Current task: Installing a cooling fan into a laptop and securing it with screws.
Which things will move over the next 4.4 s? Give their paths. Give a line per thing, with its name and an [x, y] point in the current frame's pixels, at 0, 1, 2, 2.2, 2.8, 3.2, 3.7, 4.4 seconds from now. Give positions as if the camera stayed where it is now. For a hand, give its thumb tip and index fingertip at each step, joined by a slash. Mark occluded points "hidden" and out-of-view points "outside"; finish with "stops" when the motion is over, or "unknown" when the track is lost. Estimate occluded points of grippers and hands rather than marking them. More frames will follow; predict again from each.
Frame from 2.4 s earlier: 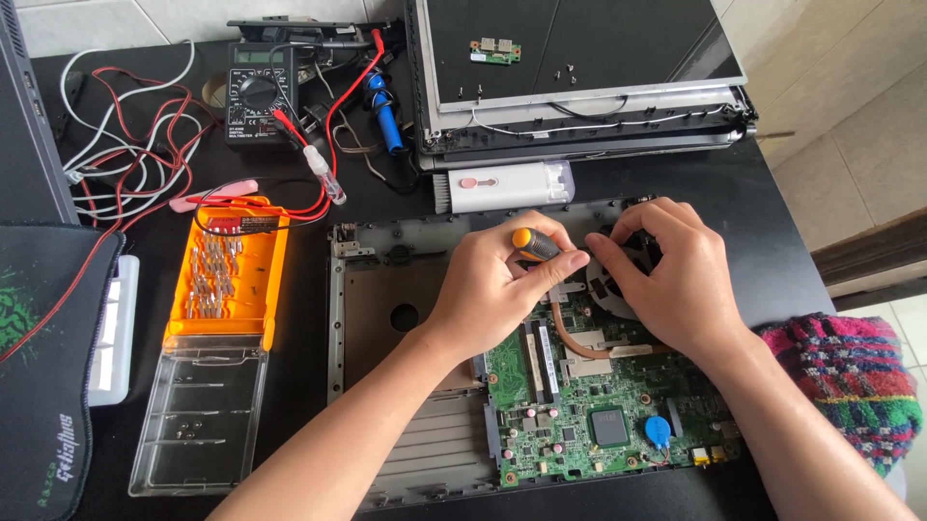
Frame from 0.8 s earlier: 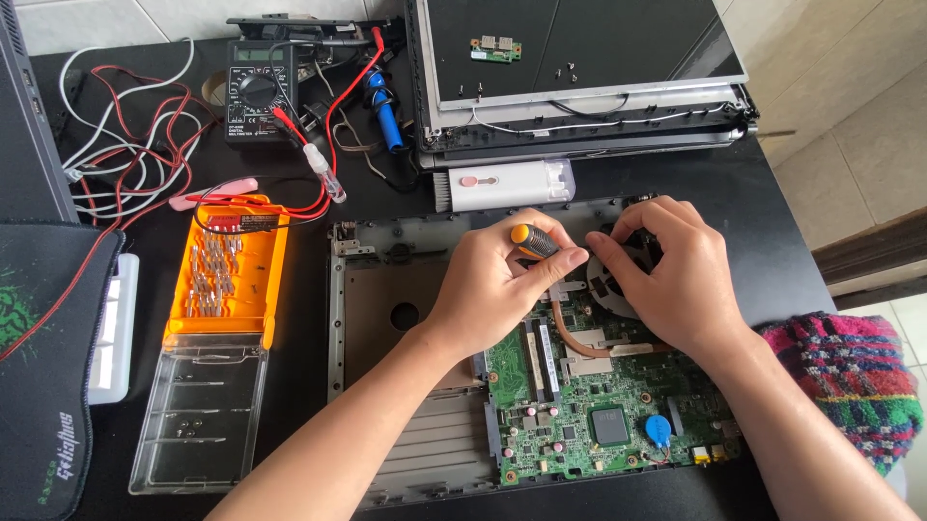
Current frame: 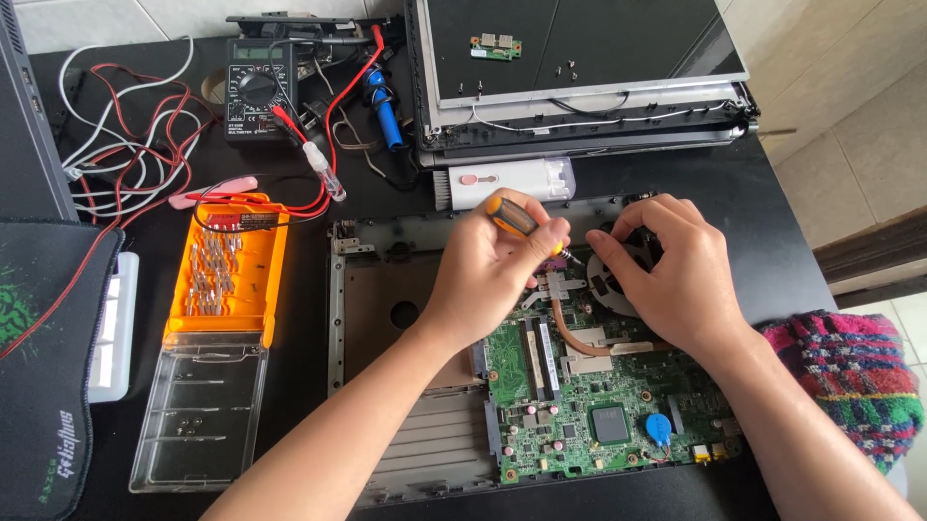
orange and black screwdriver: [520, 223] [535, 240] stops
left hand: [561, 231]/[549, 231] [567, 252]/[558, 249] [567, 252]/[558, 249] [570, 260]/[562, 256] [572, 256]/[563, 253] [574, 252]/[567, 245] [572, 252]/[562, 246] [573, 253]/[560, 252]

